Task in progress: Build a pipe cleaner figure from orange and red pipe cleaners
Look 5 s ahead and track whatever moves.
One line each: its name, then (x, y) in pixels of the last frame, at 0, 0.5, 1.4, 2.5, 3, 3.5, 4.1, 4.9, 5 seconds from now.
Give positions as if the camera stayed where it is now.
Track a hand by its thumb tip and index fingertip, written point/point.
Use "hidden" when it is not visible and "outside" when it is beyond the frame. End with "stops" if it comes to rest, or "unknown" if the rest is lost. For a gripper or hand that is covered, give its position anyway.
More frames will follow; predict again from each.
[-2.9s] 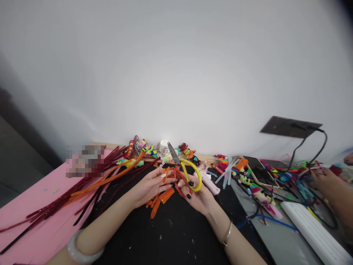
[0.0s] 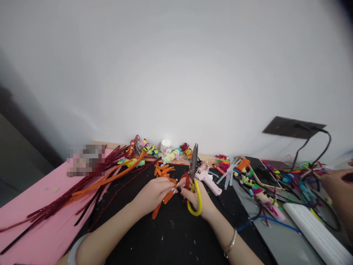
scissors with red and yellow handles: (192, 181) (194, 179) (186, 189) (190, 187) (188, 186) (190, 190) stops
wide folded orange pipe cleaner piece: (168, 197) (168, 197) (168, 197) (168, 197) (168, 197) (168, 197) (169, 193) (165, 173) (165, 172)
small orange pipe cleaner piece: (175, 185) (168, 183) (167, 183) (161, 169) (163, 171) (173, 189) hidden hidden hidden
left hand: (175, 188)/(179, 194) (169, 177)/(168, 187) (166, 176)/(164, 185) (160, 169)/(164, 165) (162, 172)/(162, 175) (172, 184)/(173, 189) (171, 199)/(173, 188) (166, 170)/(168, 164) (165, 169)/(168, 163)
right hand: (176, 190)/(179, 187) (181, 183)/(189, 186) (179, 196)/(189, 194) (190, 185)/(195, 190) (189, 187)/(192, 183) (178, 191)/(175, 185) (190, 181)/(183, 176) (205, 182)/(210, 172) (205, 182)/(209, 176)

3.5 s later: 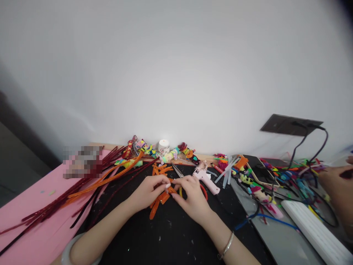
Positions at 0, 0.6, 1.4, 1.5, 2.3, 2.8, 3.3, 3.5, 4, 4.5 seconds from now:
pale pink glue gun: (205, 177) (205, 177) (204, 173) (203, 173) (189, 179) (188, 180) (189, 178) stops
wide folded orange pipe cleaner piece: (165, 197) (166, 193) (162, 173) (162, 172) (161, 173) (162, 174) (163, 175) (163, 177) (163, 177) (162, 174)
left hand: (169, 184)/(170, 189) (168, 200)/(171, 188) (163, 170)/(166, 164) (162, 169)/(165, 163) (163, 170)/(164, 166) (164, 172)/(164, 167) (166, 173)/(166, 168) (166, 174)/(167, 169) (166, 174)/(167, 169) (162, 172)/(164, 167)
right hand: (175, 191)/(173, 185) (188, 181)/(181, 176) (204, 181)/(208, 171) (204, 181)/(207, 175) (185, 191)/(187, 191) (184, 191)/(187, 194) (185, 189)/(187, 192) (186, 188)/(189, 193) (187, 186)/(189, 191) (191, 181)/(192, 184)

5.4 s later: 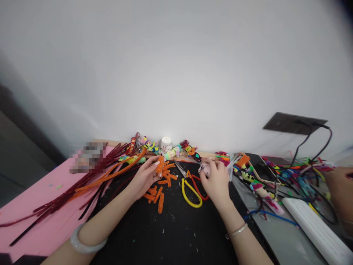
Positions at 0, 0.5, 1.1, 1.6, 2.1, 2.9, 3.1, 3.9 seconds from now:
wide folded orange pipe cleaner piece: (160, 165) (162, 167) (169, 177) (172, 181) (172, 183) (172, 185) (173, 183) (174, 181)
narrow folded orange pipe cleaner strip: (161, 203) (165, 199) (176, 183) (175, 183) (174, 184) hidden hidden hidden
left hand: (160, 163)/(161, 158) (162, 164)/(162, 158) (171, 175)/(172, 168) (173, 179)/(175, 171) (173, 180)/(178, 173) (174, 180)/(176, 171) (174, 178)/(175, 176) (174, 184)/(174, 182)
right hand: (202, 172)/(203, 164) (167, 204)/(166, 203) (177, 180)/(178, 177) (177, 179)/(179, 176) (177, 180)/(182, 176) (175, 182)/(175, 174) (176, 181)/(175, 180) (178, 180)/(178, 178)

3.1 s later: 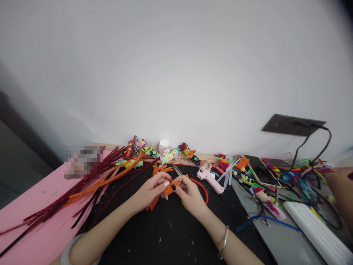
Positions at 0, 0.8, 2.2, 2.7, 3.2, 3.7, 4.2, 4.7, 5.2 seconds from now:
pale pink glue gun: (210, 177) (210, 177) (210, 177) (210, 177) (210, 177) (204, 172) (206, 172) (198, 170) (186, 181)
wide folded orange pipe cleaner piece: (170, 188) (171, 186) (172, 184) (172, 184) (171, 184) (169, 178) (167, 173) stops
left hand: (171, 183)/(172, 181) (172, 190)/(171, 187) (169, 186)/(168, 189) (171, 189)/(173, 181) (169, 188)/(172, 180) (168, 182)/(167, 175) (166, 178)/(165, 171) stops
right hand: (173, 186)/(173, 185) (175, 184)/(176, 183) (176, 183)/(177, 186) (176, 182)/(179, 186) (177, 182)/(176, 182) (202, 173)/(203, 163) (207, 180)/(210, 174) (194, 176)/(192, 173) (183, 189)/(177, 184)

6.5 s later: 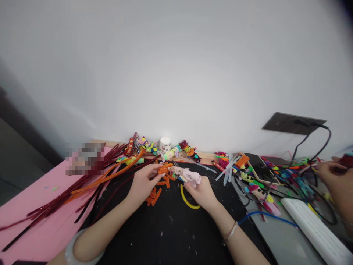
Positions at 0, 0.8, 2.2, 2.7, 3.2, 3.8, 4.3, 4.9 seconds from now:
right hand: (186, 183)/(180, 178) (187, 182)/(183, 181) (184, 186)/(181, 185) (185, 183)/(183, 184) (183, 187)/(179, 185) (187, 181)/(184, 181) (184, 186)/(180, 184) (185, 183)/(184, 186)

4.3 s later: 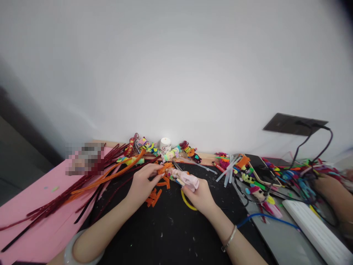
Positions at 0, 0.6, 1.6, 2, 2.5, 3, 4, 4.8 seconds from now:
pale pink glue gun: (186, 178) (188, 177) (204, 168) (204, 169) (207, 173) stops
wide folded orange pipe cleaner piece: (165, 169) (164, 168) (159, 164) (166, 170) (175, 179) (175, 180) stops
left hand: (162, 174)/(164, 169) (162, 173)/(163, 168) (160, 168)/(158, 161) (165, 175)/(166, 168) (172, 184)/(173, 175) (174, 185)/(172, 178) (174, 187)/(169, 182) (174, 186)/(170, 183)
right hand: (184, 186)/(180, 185) (186, 184)/(185, 187) (208, 175)/(210, 171) (205, 174)/(208, 163) (179, 183)/(176, 175) (179, 185)/(178, 179) (179, 186)/(179, 181) (179, 185)/(179, 182)

